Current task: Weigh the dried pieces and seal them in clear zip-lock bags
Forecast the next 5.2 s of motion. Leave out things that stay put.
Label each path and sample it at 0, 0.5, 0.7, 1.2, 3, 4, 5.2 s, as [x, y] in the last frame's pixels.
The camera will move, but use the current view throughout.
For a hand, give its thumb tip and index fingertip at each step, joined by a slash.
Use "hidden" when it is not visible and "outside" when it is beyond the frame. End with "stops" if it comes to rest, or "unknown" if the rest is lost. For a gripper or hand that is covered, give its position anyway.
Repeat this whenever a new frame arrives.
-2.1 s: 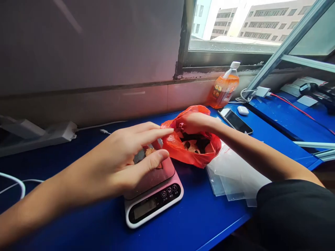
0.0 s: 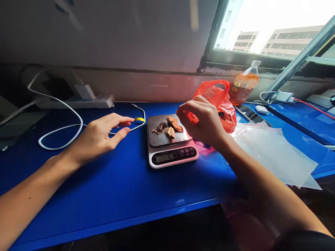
red plastic bag: [216, 106] [216, 106] [216, 106] [216, 106] [212, 111] [215, 106] [210, 112]
pale dried peel: [171, 132] [171, 132] [170, 131] [198, 91] hidden hidden hidden
left hand: [131, 129]/[135, 123] [130, 131]/[132, 127] [130, 131]/[133, 128] [130, 133]/[134, 130] [198, 101]/[188, 104] [195, 109]/[196, 115] [203, 118]/[199, 120]
right hand: [180, 113]/[178, 117] [179, 114]/[177, 118] [173, 130]/[171, 129] [203, 97]/[197, 99] [222, 122]/[220, 121] [210, 132]/[211, 138] [222, 130]/[225, 134]

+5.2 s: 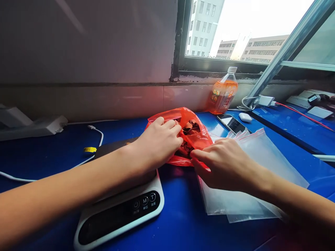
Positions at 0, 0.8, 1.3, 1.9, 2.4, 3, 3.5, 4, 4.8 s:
clear zip-lock bag: hidden hidden hidden hidden hidden [252, 170] [265, 166] hidden hidden
small reddish-brown dried peel: hidden [178, 127] [127, 178] [128, 179] [128, 179] [128, 179] [128, 179] hidden hidden
left hand: [176, 144]/[172, 146] [177, 123]/[179, 128] [114, 171]/[115, 170] [73, 148]/[77, 145] [85, 152]/[90, 152] [80, 151]/[88, 152] [63, 149]/[76, 147] [59, 234]/[67, 203] [74, 247]/[88, 221]
right hand: [199, 161]/[204, 166] [198, 158]/[197, 145] [194, 156]/[198, 149] [193, 156]/[192, 151] [219, 118]/[212, 112] [237, 148]/[232, 148] [262, 128]/[263, 128] unknown

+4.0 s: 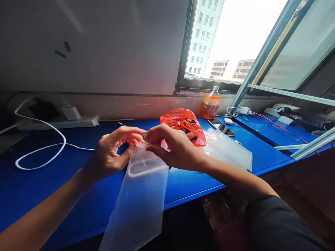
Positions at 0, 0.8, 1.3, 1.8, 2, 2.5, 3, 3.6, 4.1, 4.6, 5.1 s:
clear zip-lock bag: [140, 199] [101, 209] [98, 216] [122, 209] [124, 209] [131, 207] [130, 208] [132, 209] [155, 200] [141, 204] [131, 209]
left hand: [139, 146]/[144, 133] [146, 149]/[145, 147] [146, 154]/[149, 152] [149, 161]/[147, 159] [149, 164]/[147, 163] [149, 168]/[146, 165] [149, 166]/[145, 164] [148, 165]/[146, 162] [149, 154]/[145, 153] [152, 163]/[146, 161] [153, 164]/[147, 164]
right hand: [151, 147]/[150, 142] [149, 159]/[151, 156] [148, 161]/[152, 166] [148, 163]/[154, 164] [149, 164]/[154, 168] [148, 166]/[156, 171] [150, 164]/[155, 168] [150, 163]/[152, 164] [149, 162]/[152, 162] [149, 161]/[153, 156] [149, 167]/[156, 165]

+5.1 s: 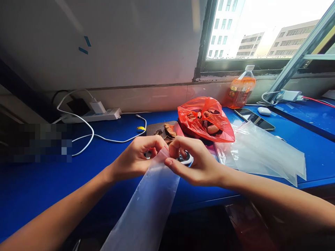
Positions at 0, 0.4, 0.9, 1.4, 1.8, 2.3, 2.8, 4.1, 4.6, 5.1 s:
clear zip-lock bag: [148, 208] [163, 204] [142, 214] [177, 215] [140, 216] [143, 221] [144, 222] [142, 219] stops
large orange-brown dried peel: [170, 130] [170, 130] [170, 130] [170, 130] [170, 130] [170, 130] [170, 130] [173, 135] [178, 156] [172, 167]
small reddish-brown dried peel: hidden hidden hidden [165, 141] [165, 141] [167, 143] [168, 144] [157, 212] [155, 209] [157, 216]
left hand: [171, 160]/[165, 159] [166, 153]/[164, 154] [160, 156]/[161, 158] [157, 170]/[150, 176] [134, 164]/[129, 173] [145, 176]/[148, 186] [148, 179]/[150, 188] [152, 174]/[152, 182] [149, 174]/[148, 180] [155, 173]/[152, 179]
right hand: [166, 163]/[174, 161] [172, 159]/[170, 153] [173, 167]/[170, 164] [171, 170]/[166, 166] [162, 181]/[168, 178] [173, 149]/[165, 145] [177, 146]/[168, 146] [170, 143]/[168, 141] [176, 143]/[168, 141] [166, 151]/[168, 152]

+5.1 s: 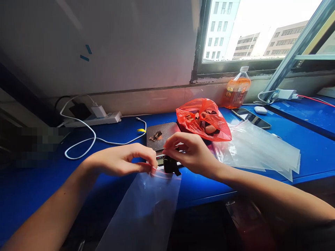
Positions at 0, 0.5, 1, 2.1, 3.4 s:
clear zip-lock bag: [144, 213] [151, 200] [128, 194] [143, 163] [162, 192]
large orange-brown dried peel: [171, 165] [170, 178] [139, 208] [152, 176] [173, 199]
dark curled dried peel: [156, 135] [156, 135] hidden [143, 157] [154, 204]
small reddish-brown dried peel: [158, 211] [152, 220] [146, 230] hidden [177, 222]
left hand: [155, 172]/[152, 177] [155, 157]/[151, 163] [124, 148]/[126, 153] [136, 129]/[137, 128] [159, 145]/[155, 140]
right hand: [165, 151]/[167, 151] [160, 154]/[164, 158] [160, 144]/[157, 147] [159, 131]/[162, 132] [163, 146]/[159, 147]

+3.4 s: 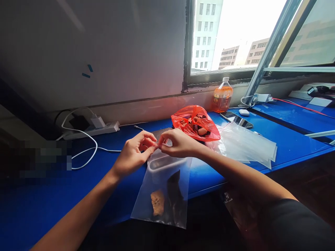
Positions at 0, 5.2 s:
clear zip-lock bag: [165, 188] [89, 161]
left hand: [159, 147]/[155, 144] [160, 133]/[152, 131]
right hand: [162, 148]/[160, 150] [167, 129]/[163, 128]

